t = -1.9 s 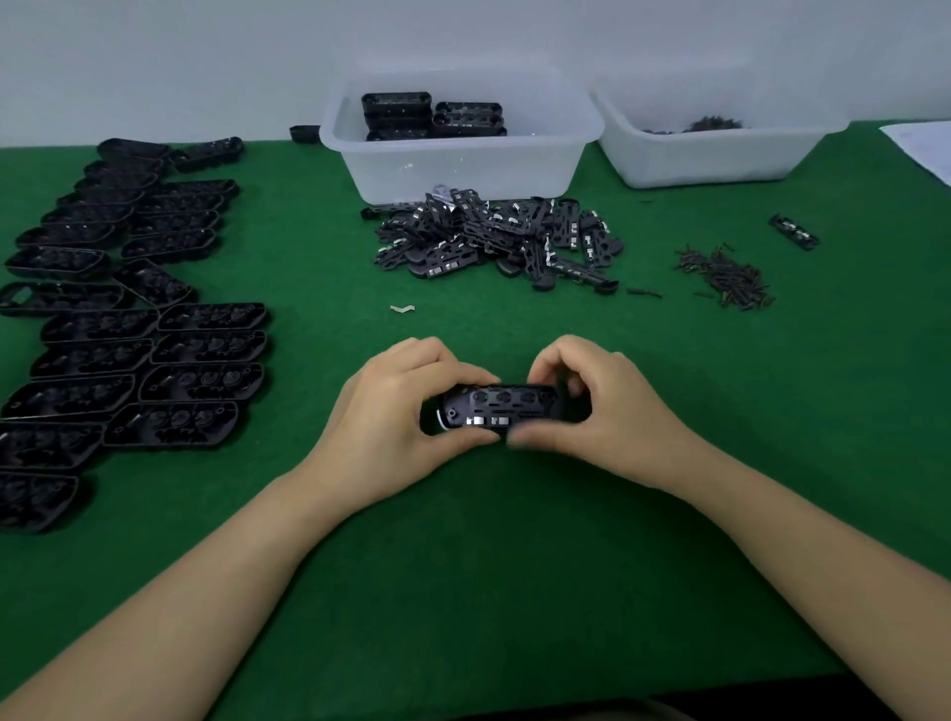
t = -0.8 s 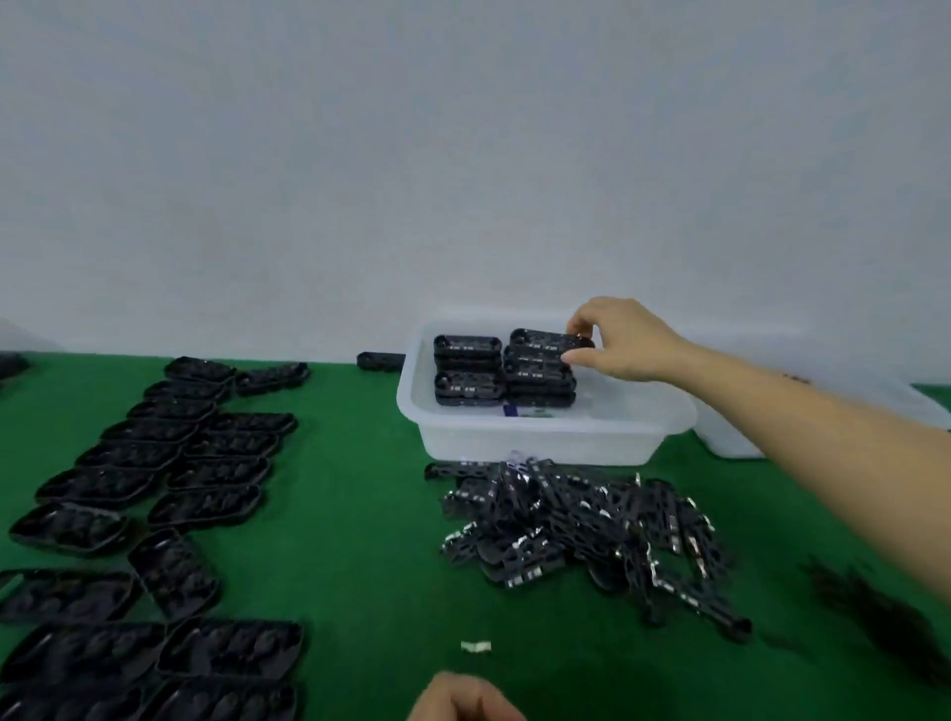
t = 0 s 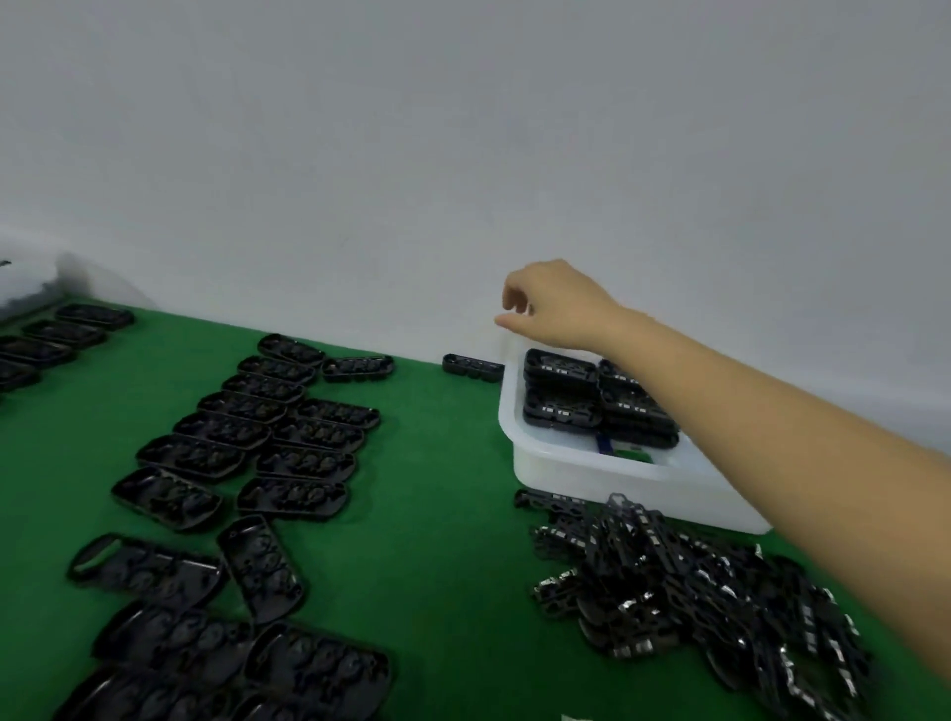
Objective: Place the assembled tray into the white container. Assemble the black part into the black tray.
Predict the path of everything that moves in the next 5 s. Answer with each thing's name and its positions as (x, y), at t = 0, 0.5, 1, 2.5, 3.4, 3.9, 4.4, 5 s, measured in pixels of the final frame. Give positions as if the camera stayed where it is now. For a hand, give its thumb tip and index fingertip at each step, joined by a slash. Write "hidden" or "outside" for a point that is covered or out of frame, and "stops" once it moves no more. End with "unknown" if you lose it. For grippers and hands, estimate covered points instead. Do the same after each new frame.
black plastic tray: (473, 367) hidden hidden outside outside outside outside outside

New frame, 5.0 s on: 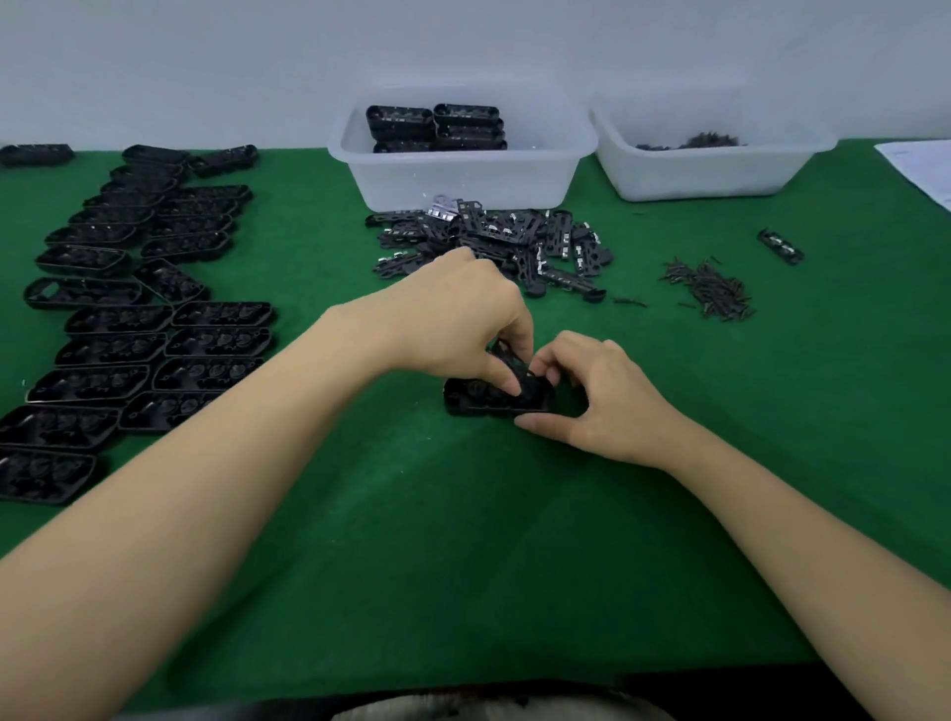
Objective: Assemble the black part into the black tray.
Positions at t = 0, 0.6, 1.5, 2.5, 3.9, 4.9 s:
black insert with metal contacts: (516, 370) (498, 387) (507, 393) (490, 381) (495, 376) (498, 375)
left hand: (535, 387)/(542, 350) (519, 418)/(518, 368) (488, 416)/(495, 399) (474, 402)/(485, 389) (473, 394)/(502, 369) (474, 390)/(514, 374)
right hand: (509, 419)/(532, 379) (511, 416)/(533, 385) (532, 367)/(540, 357) (501, 387)/(504, 387) (517, 387)/(513, 368) (519, 392)/(516, 367)

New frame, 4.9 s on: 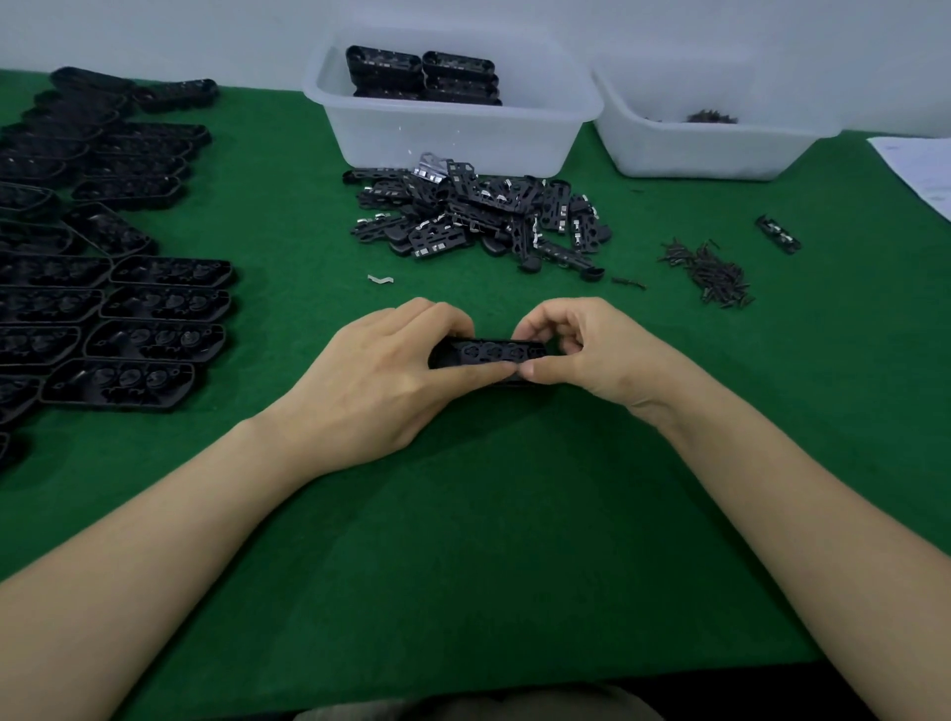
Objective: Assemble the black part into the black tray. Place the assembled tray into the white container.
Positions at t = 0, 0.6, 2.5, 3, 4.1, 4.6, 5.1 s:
black plastic tray: (487, 360) (487, 360) hidden hidden (389, 84) stops
black insert with metal contacts: (490, 355) (491, 357) hidden hidden (389, 82) stops
black plastic tray: (137, 166) (137, 166) (137, 166) (137, 166) (137, 166) (137, 166) (256, 238)

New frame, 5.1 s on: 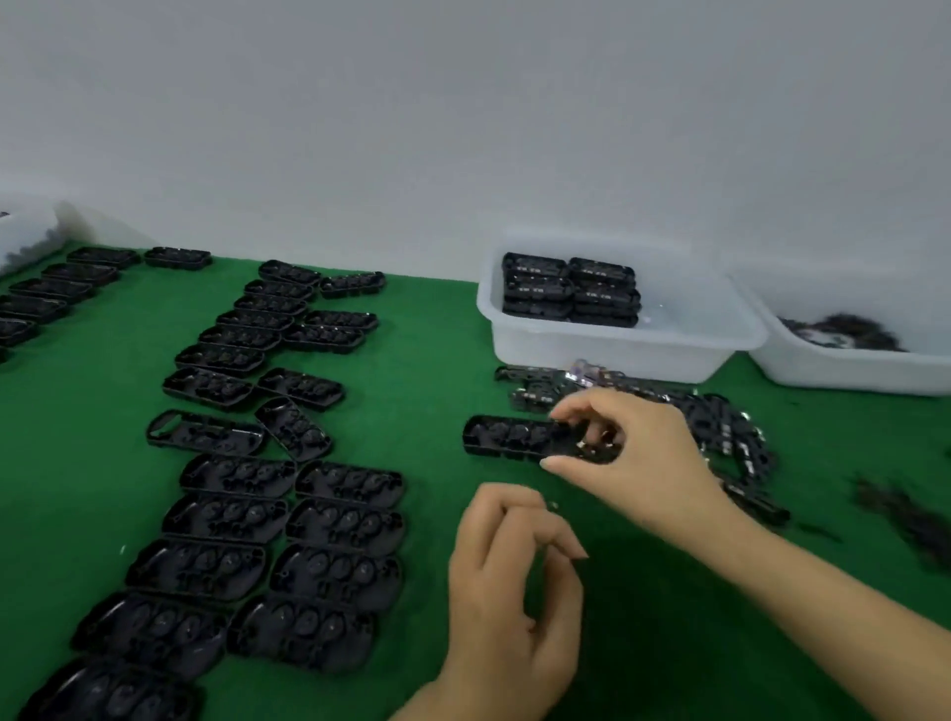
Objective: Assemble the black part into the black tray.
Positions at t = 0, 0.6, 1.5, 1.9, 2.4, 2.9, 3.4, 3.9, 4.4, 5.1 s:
black plastic tray: (425, 453) (717, 700) (686, 672) (679, 671) (691, 670) (678, 675) (675, 673) (678, 673) (673, 670) (681, 674)
black insert with metal contacts: hidden hidden (676, 626) (679, 635) (685, 638) (668, 658) (663, 657) (666, 659) (665, 655) (671, 663)
small dark pin: hidden hidden hidden hidden hidden (854, 547) (854, 547) (854, 547) (854, 547) (823, 525)

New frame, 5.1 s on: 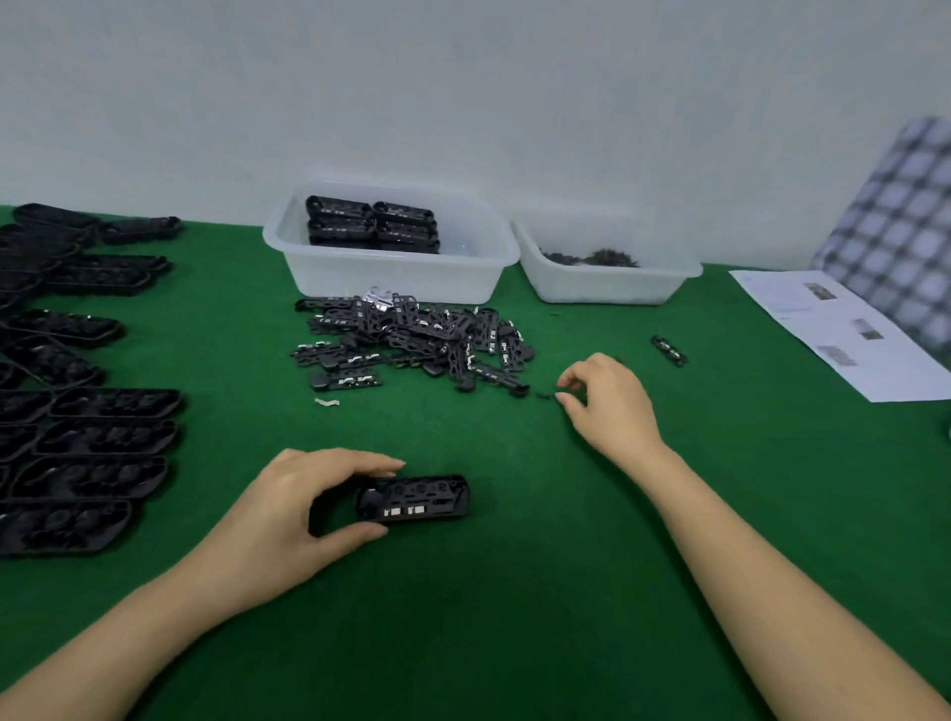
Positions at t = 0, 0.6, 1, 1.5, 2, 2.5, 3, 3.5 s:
small dark pin: (556, 395) (414, 429) (409, 420) (414, 444) (430, 474) (448, 500) hidden hidden
left hand: (389, 535)/(406, 464) (423, 439)/(420, 421) (406, 430)/(406, 420) (409, 453)/(411, 436) (419, 472)/(424, 473) (445, 497)/(447, 496) (445, 504)/(447, 477) (416, 523)/(413, 474)
right hand: (559, 388)/(561, 382) (413, 450)/(406, 448) (413, 423)/(411, 421) (580, 388)/(575, 389) (485, 420)/(490, 404) (420, 522)/(438, 478) (418, 521)/(437, 481) (428, 495)/(436, 484)

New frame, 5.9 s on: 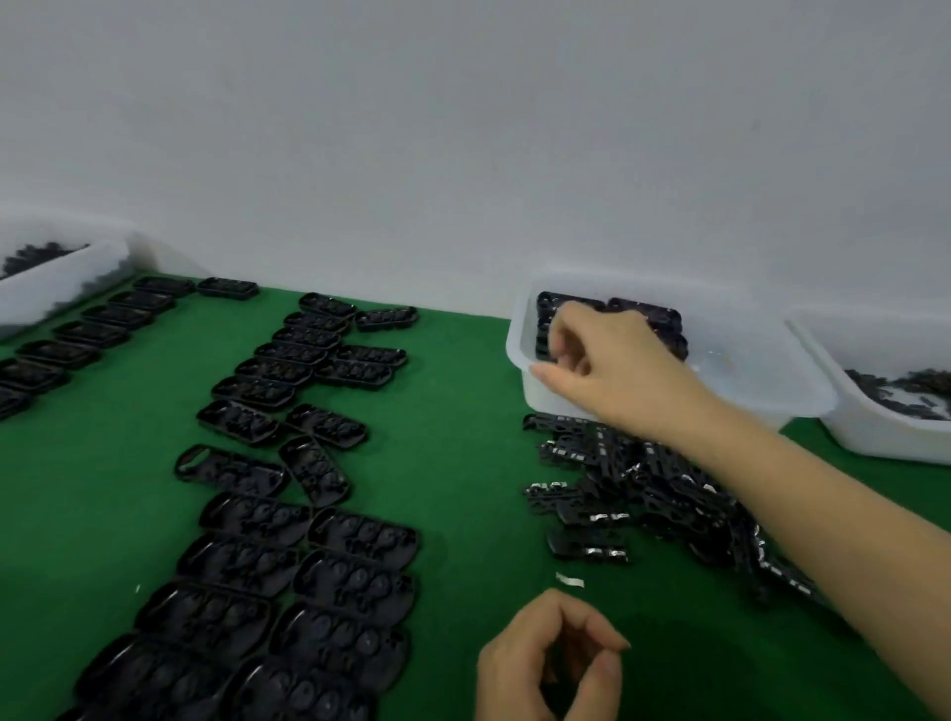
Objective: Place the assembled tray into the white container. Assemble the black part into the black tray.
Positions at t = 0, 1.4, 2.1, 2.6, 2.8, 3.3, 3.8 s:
black plastic tray: (327, 427) outside outside outside outside outside outside
black insert with metal contacts: (590, 549) (599, 551) outside outside outside outside outside

